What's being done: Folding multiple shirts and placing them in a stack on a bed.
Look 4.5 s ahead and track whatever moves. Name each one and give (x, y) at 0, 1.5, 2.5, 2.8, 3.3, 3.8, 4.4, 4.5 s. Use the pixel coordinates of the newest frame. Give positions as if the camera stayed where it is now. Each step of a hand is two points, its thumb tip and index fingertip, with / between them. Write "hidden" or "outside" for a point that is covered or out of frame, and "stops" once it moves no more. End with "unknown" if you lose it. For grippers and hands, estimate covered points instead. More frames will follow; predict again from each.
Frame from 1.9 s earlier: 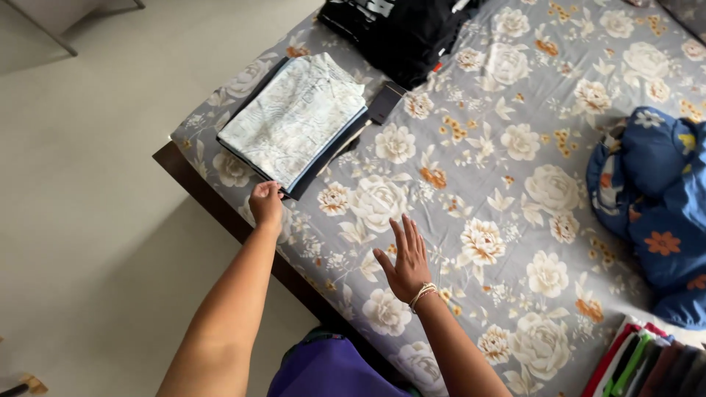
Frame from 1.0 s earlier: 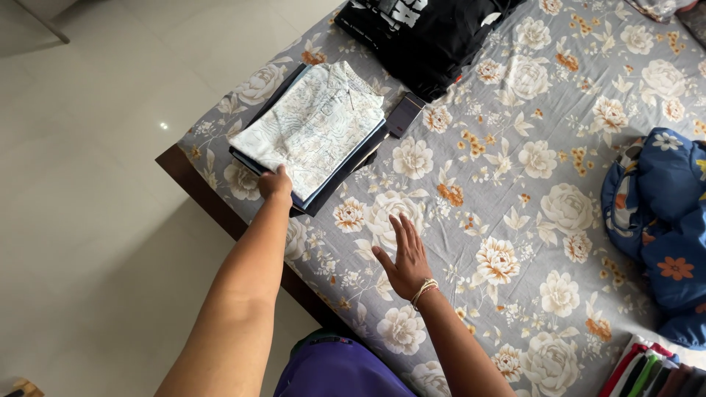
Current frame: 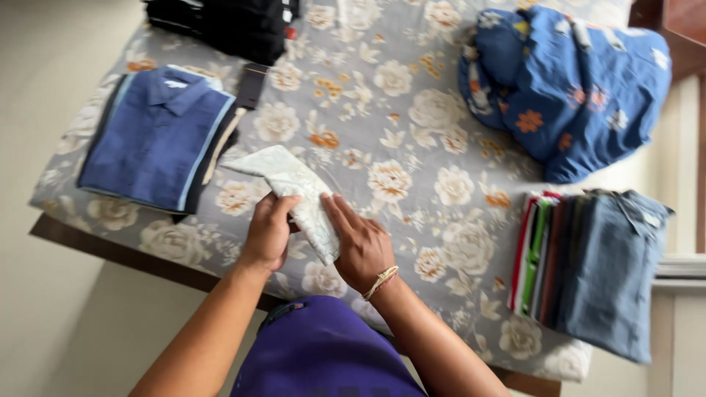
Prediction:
white leaf-patterned shirt: (296, 190) (393, 232) (398, 230) (394, 225) (397, 234) (424, 228) (371, 217) (371, 217)
left hand: (294, 196)/(305, 186) (359, 225)/(341, 215) (385, 219)/(379, 217) (441, 233)/(434, 233) (337, 227)/(317, 215) (333, 202)/(329, 195) (310, 231)/(306, 212) (315, 235)/(313, 213)
right hand: (334, 236)/(328, 190) (420, 277)/(431, 264) (413, 266)/(427, 251) (422, 247)/(444, 220) (470, 242)/(462, 239) (552, 237)/(543, 236) (481, 272)/(485, 260) (471, 272)/(477, 255)

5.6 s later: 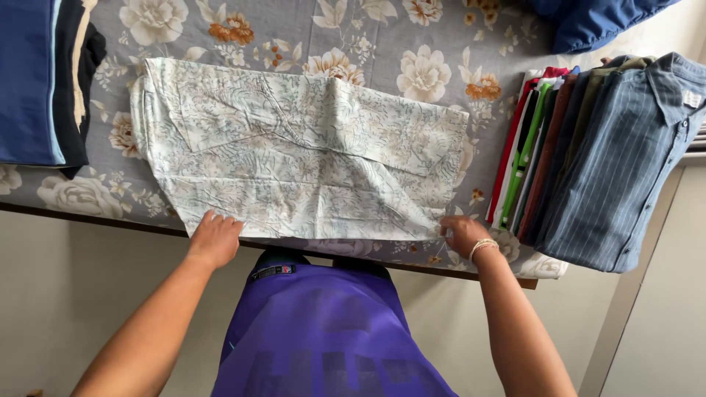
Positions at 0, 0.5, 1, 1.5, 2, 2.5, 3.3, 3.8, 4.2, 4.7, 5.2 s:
white leaf-patterned shirt: (303, 152) (300, 156) (313, 153) (311, 124) (313, 127) (310, 127) (309, 118) (313, 109) (310, 113) (314, 117) (322, 115)
left hand: (234, 240)/(236, 228) (207, 107)/(207, 95) (204, 62)/(213, 63) (243, 75)/(238, 54) (280, 142)/(270, 116) (297, 132)/(287, 102) (333, 81)/(329, 56) (358, 50)/(356, 25) (356, 37)/(354, 31) (355, 68)/(355, 45) (268, 197)/(262, 170)
right hand: (448, 238)/(444, 231) (446, 137)/(472, 121) (465, 100)/(474, 98) (473, 104)/(489, 107) (476, 94)/(482, 102) (477, 70)/(484, 70) (464, 93)/(469, 94) (466, 74)/(470, 87) (472, 59)/(476, 57) (474, 94)/(480, 107) (449, 168)/(454, 175)

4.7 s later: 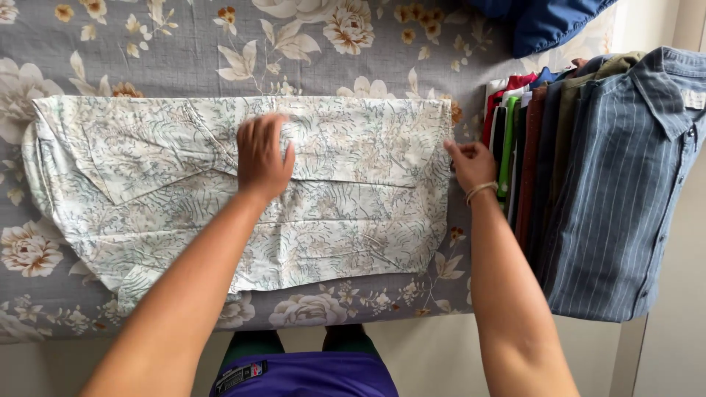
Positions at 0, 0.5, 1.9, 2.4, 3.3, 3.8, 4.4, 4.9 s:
white leaf-patterned shirt: (259, 193) (266, 194) (274, 172) (274, 180) (252, 184) (244, 160) (261, 142) (265, 205)
left hand: (290, 143)/(284, 118) (212, 311)/(198, 282) (186, 315)/(174, 305) (184, 338)/(194, 328) (97, 306)/(132, 284) (22, 150)/(88, 143) (110, 210)/(117, 212) (104, 267)/(98, 259)
right hand: (446, 141)/(455, 151) (427, 229)/(436, 231) (419, 254)/(421, 252) (418, 255)/(422, 252) (441, 233)/(434, 232) (455, 162)/(443, 171) (444, 185)/(443, 190) (463, 247)/(467, 245)

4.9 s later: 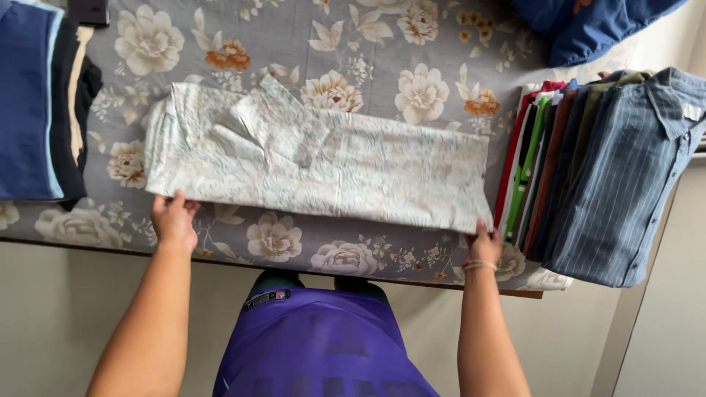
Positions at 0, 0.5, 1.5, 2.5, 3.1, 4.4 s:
white leaf-patterned shirt: (320, 160) (322, 177) (325, 172) (322, 178) (319, 174) (328, 177)
left hand: (181, 190)/(177, 182) (222, 175)/(208, 153) (217, 163)/(214, 156) (294, 202)/(292, 167) (297, 174)/(298, 172) (418, 199)/(411, 184)
right hand: (483, 220)/(486, 221) (362, 169)/(376, 160) (298, 224)/(305, 211) (454, 215)/(480, 218) (444, 194)/(452, 195) (451, 194)/(452, 184)

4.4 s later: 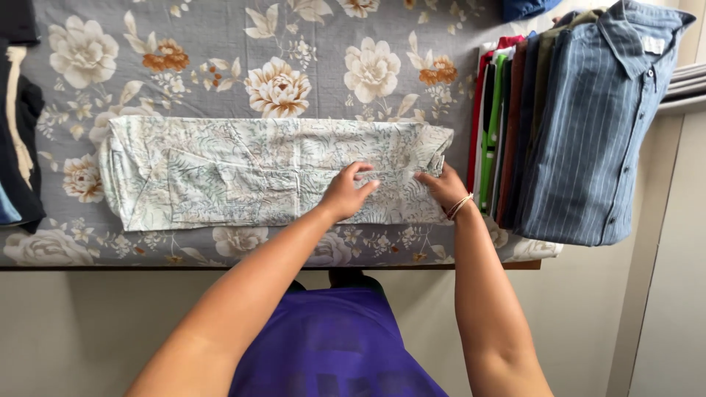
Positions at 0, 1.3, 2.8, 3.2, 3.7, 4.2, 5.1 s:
white leaf-patterned shirt: (281, 172) (208, 159) (139, 190) (261, 159) (422, 187) outside (622, 124)
left hand: (378, 184)/(371, 169) (154, 158)/(138, 150) (125, 155)/(157, 134) (175, 125)/(221, 96) (503, 105)/(536, 74) outside (561, 217)/(553, 181)
right hand: (417, 175)/(419, 164) (287, 185)/(305, 172) (106, 314)/(94, 310) (305, 308)/(352, 264) (486, 296)/(477, 255) outside (620, 226)/(618, 220)

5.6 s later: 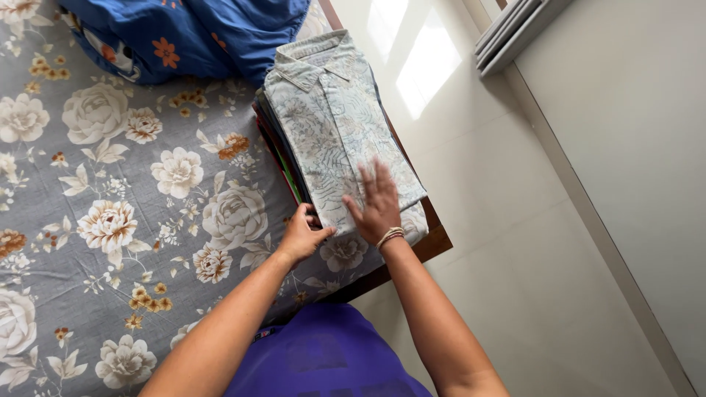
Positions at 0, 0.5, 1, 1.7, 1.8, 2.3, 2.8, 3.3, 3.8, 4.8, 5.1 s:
dark blue collared shirt: outside outside outside outside outside outside outside outside outside (132, 276) (147, 274)
left hand: (335, 229)/(318, 209) (297, 239)/(289, 228) (103, 307)/(95, 298) outside outside outside outside outside outside (32, 345)/(20, 345) (106, 349)/(103, 352)
right hand: (343, 198)/(360, 163) (309, 214)/(323, 175) (134, 300)/(114, 259) outside outside outside outside outside outside (214, 277)/(223, 266) (225, 301)/(235, 289)

